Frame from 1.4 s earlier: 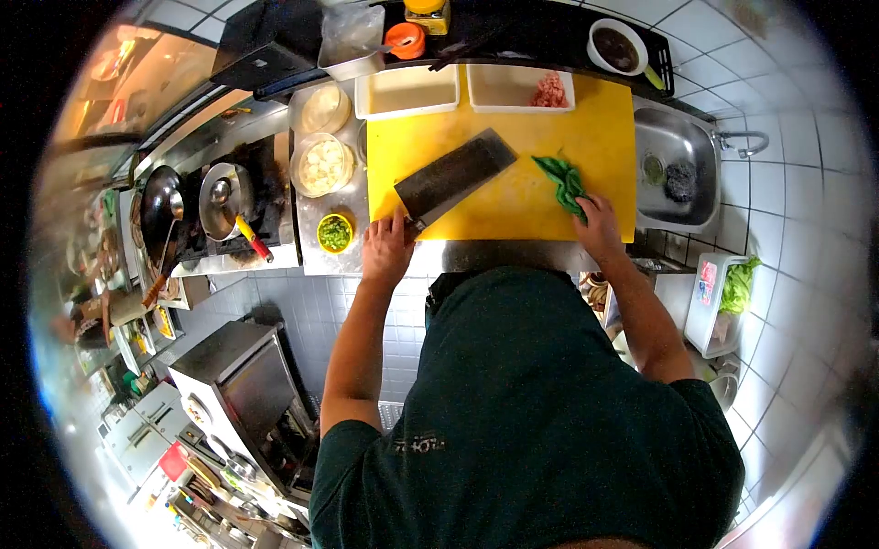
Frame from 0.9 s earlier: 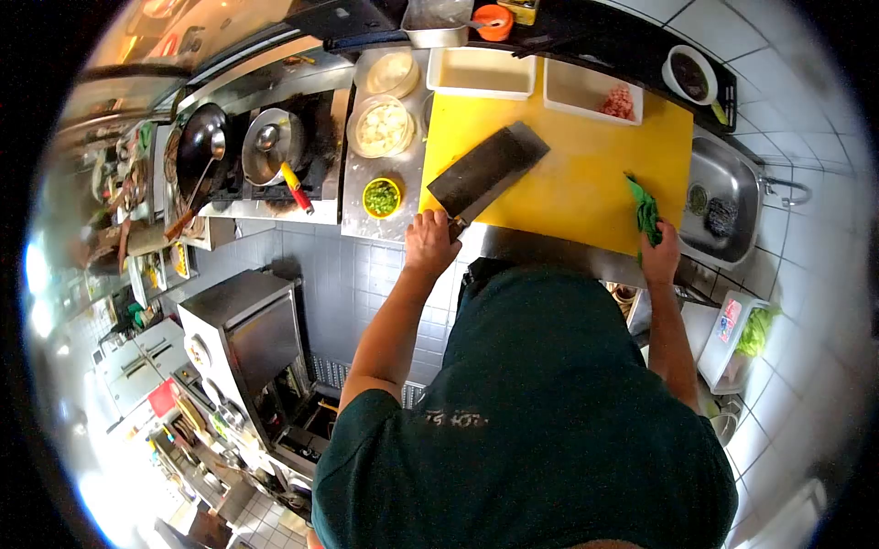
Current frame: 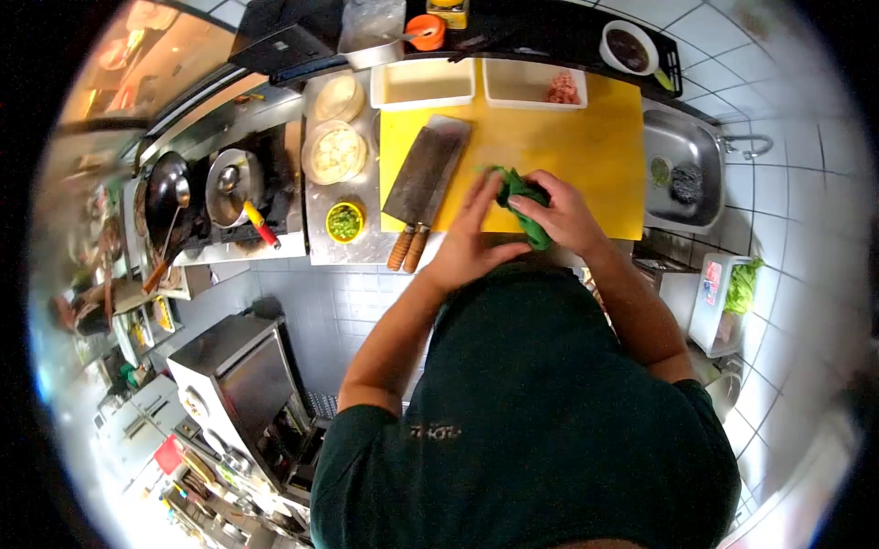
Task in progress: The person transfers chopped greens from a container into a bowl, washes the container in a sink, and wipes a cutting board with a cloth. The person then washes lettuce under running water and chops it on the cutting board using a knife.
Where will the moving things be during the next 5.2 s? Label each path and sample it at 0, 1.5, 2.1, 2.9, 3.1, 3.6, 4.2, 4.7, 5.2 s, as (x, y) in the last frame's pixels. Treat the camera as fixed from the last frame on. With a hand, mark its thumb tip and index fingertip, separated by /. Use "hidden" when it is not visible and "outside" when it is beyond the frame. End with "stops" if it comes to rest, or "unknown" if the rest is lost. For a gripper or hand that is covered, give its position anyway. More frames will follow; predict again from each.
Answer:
green cloth: (523, 203) (314, 203) stops
large head of green lettuce: (742, 287) (742, 287) (737, 283) (763, 248) (700, 196) (694, 171) (664, 160) (698, 162) (705, 159)
left hand: (519, 239)/(503, 179) (538, 201)/(531, 163) (589, 229)/(593, 206) (665, 243)/(668, 216) (688, 221)/(680, 193) (692, 180)/(676, 157) (662, 173)/(647, 157) (697, 174)/(682, 147) (707, 172)/(696, 143)
right hand: (516, 203)/(519, 184) (737, 313)/(755, 313) (731, 298)/(749, 282) (764, 266)/(752, 253) (702, 213)/(687, 199) (752, 252)/(758, 249) (666, 196)/(664, 194) (744, 148)/(743, 148) (720, 166)/(716, 173)

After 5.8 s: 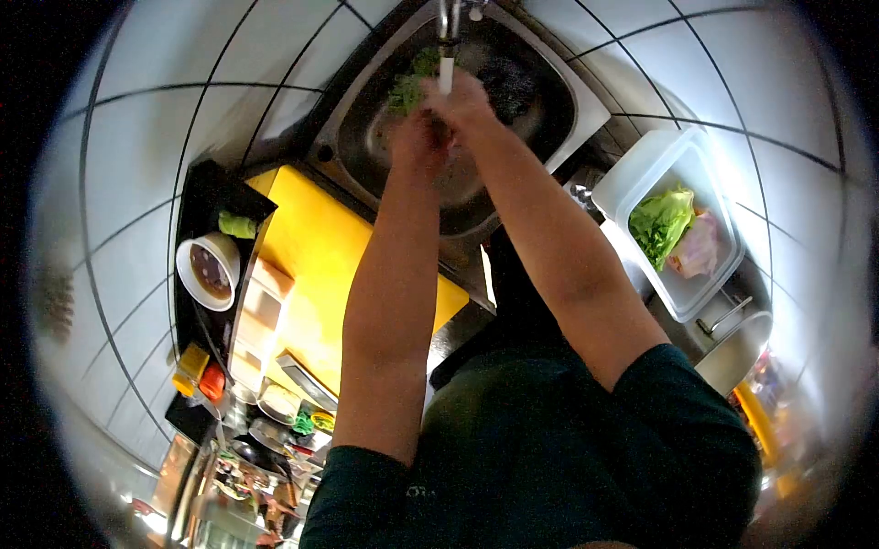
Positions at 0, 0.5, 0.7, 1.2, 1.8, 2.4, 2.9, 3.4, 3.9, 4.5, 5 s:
large head of green lettuce: (418, 86) (451, 108) (435, 107) (461, 102) (296, 278) (304, 276) stops
smaller head of green lettuce: (661, 225) (661, 225) (661, 225) (661, 225) (661, 225) (658, 235) (771, 214) (454, 142) (440, 100) (435, 126) (444, 103)
left hand: (429, 102)/(437, 96) (433, 113)/(438, 112) (446, 124)/(430, 121) (465, 180)/(401, 138) (296, 303)/(263, 297) (348, 341)/(298, 333) (444, 334)/(380, 302) (460, 163)/(447, 147) (461, 104)/(440, 88) (426, 124)/(427, 121) (466, 133)/(417, 98)
right hand: (425, 92)/(436, 83) outside (512, 54)/(520, 70) (468, 125)/(461, 111) (344, 314)/(348, 223) (667, 255)/(638, 215) (776, 245)/(775, 195) (513, 45)/(539, 32) (454, 62)/(475, 43) (445, 108)/(458, 89) (467, 88)/(448, 91)

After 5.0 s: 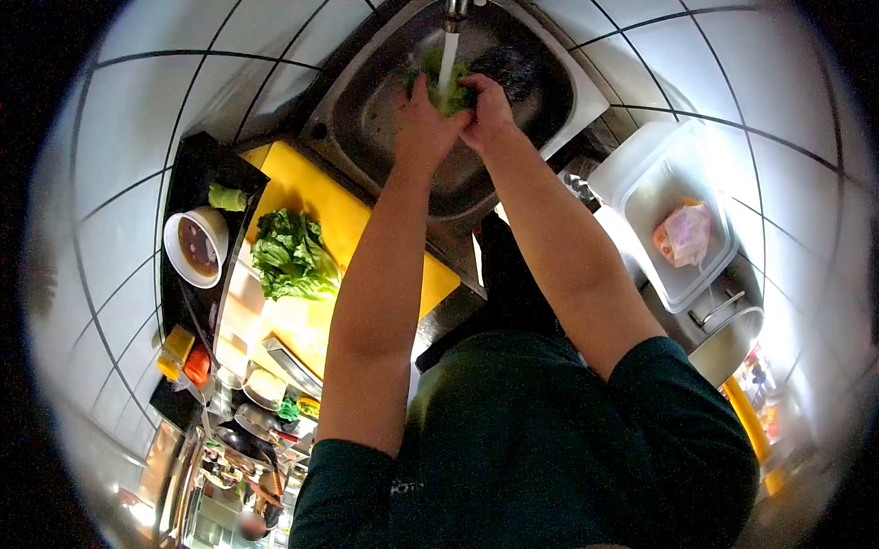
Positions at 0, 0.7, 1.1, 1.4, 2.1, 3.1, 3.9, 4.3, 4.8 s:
large head of green lettuce: (294, 254) (294, 254) (294, 254) (294, 254) (294, 254) (294, 254) (293, 258) (318, 331) (315, 334)
smaller head of green lettuce: (444, 84) (436, 84) (416, 96) (407, 117) (376, 171) (270, 240) (271, 229) (284, 310) (282, 317)
white plastic container with chopped meat: (242, 294) (242, 294) (242, 294) (242, 294) (242, 294) (248, 296) (267, 417) (246, 398) (247, 397)
metal faucet handle: outside outside outside outside (463, 1) stops
left hand: (465, 113)/(417, 77) (421, 84)/(438, 83) (428, 103)/(413, 97) (418, 151)/(373, 126) (389, 209)/(359, 185) (251, 318)/(256, 306) (270, 433)/(273, 427) (241, 418)/(244, 418) (345, 415)/(329, 411)
right hand: (468, 69)/(448, 72) outside (494, 23)/(489, 18) (408, 118)/(413, 92) (378, 164)/(381, 154) (310, 293)/(278, 249) (312, 285)/(294, 231) (348, 352)/(309, 319) (345, 351)/(299, 324)

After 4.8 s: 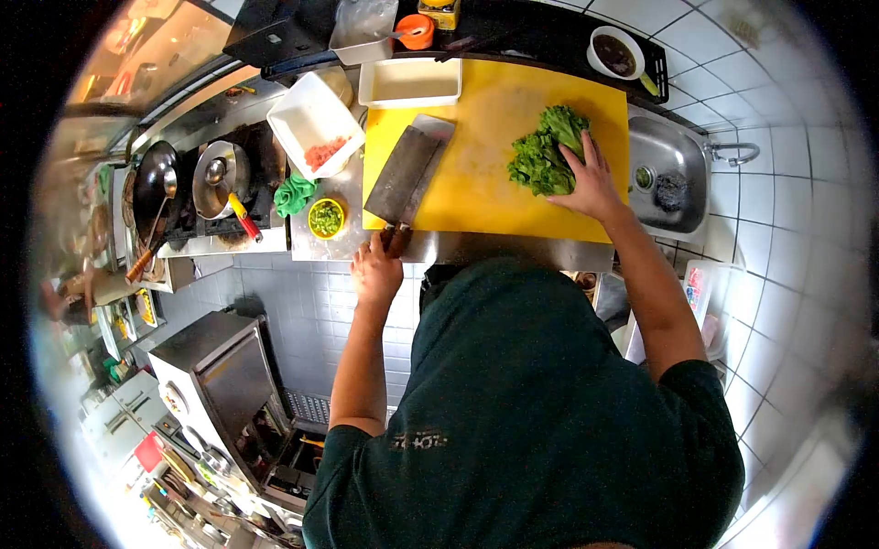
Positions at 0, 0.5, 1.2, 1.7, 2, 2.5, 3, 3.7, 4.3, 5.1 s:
dark cleaver with wooden handle: (401, 178) (377, 164) stops
steel cleaver with wooden handle: (424, 173) (424, 173) (473, 170) (468, 170) (485, 155) (496, 135) (479, 149) (483, 151) (512, 124) (521, 117)
large head of green lettuce: (540, 165) (540, 162) (549, 173) (550, 169) (541, 169) (553, 184) (542, 195) (609, 124) (599, 132) (599, 132)
smaller head of green lettuce: (563, 129) (566, 128) (569, 130) (579, 129) (570, 134) (568, 137) (568, 148) (568, 148) (530, 152) (530, 150)
left hand: (390, 258)/(378, 238) (381, 233)/(366, 216) (458, 250)/(447, 225) (447, 237)/(443, 216) (459, 222)/(461, 181) (460, 204)/(474, 162) (449, 220)/(455, 181) (451, 224)/(459, 182) (470, 196)/(490, 155) (477, 196)/(499, 150)
right hand: (556, 197)/(564, 146) (554, 193)/(567, 152) (572, 158)/(590, 127) (568, 191)/(586, 134) (555, 198)/(573, 144) (574, 166)/(592, 137) (564, 222)/(554, 193) (586, 144)/(609, 115) (539, 176)/(529, 152) (555, 181)/(552, 173)

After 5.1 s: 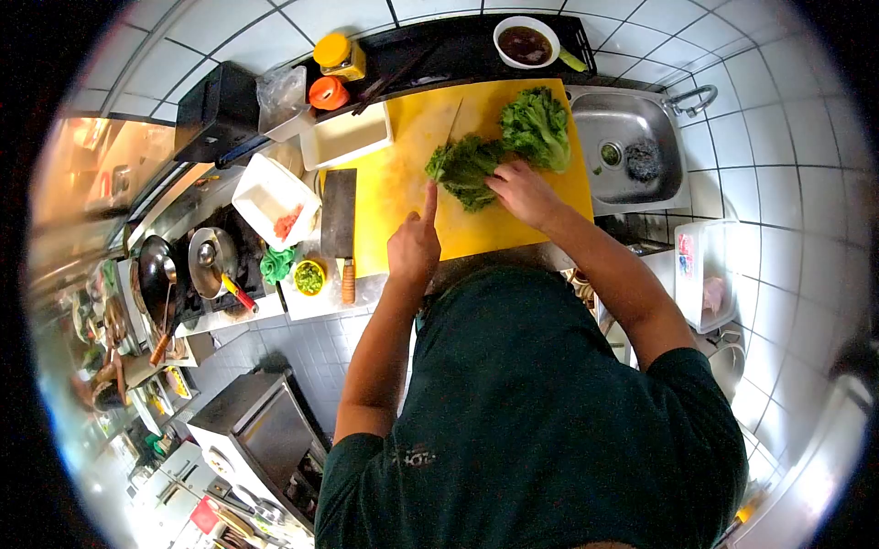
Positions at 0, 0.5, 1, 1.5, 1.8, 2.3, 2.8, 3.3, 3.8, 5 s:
steel cleaver with wooden handle: (448, 141) (450, 145) (458, 148) (465, 153) (466, 154) (477, 159) (448, 161) (449, 154) (461, 158) (459, 148)
smaller head of green lettuce: (467, 170) (467, 171) (467, 170) (466, 171) (465, 170) (465, 172) (482, 187) (462, 175) (469, 184) (462, 174)
left hand: (424, 231)/(430, 183) (427, 227)/(432, 181) (432, 229)/(440, 182) (439, 232)/(445, 185) (441, 233)/(449, 186) (449, 239)/(457, 193) (424, 240)/(428, 195) (434, 235)/(433, 189) (449, 240)/(445, 191) (437, 237)/(440, 188)

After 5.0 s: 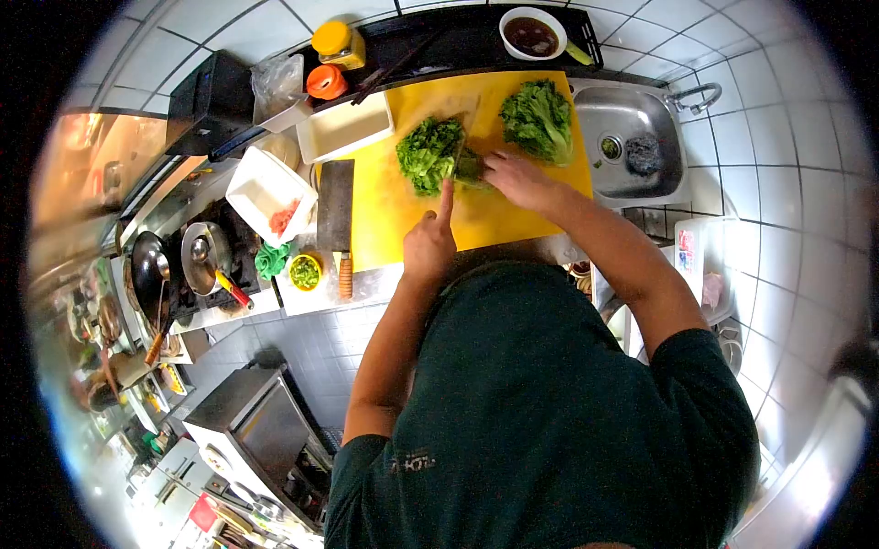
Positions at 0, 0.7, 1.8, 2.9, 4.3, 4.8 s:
steel cleaver with wooden handle: (463, 140) (465, 146) (475, 149) (475, 143) (485, 159) (484, 161)
smaller head of green lettuce: (464, 166) (463, 166) (463, 169) (470, 172) (469, 176) (476, 184)
left hand: (439, 231)/(442, 181) (443, 231)/(450, 183) (449, 236)/(454, 187) (450, 234)/(453, 183) (449, 243)/(459, 196) (459, 247)/(456, 197)
right hand: (503, 187)/(491, 180) (498, 178)/(492, 172) (492, 177)/(486, 174) (495, 189)/(493, 177) (496, 202)/(493, 195) (499, 209)/(497, 203)

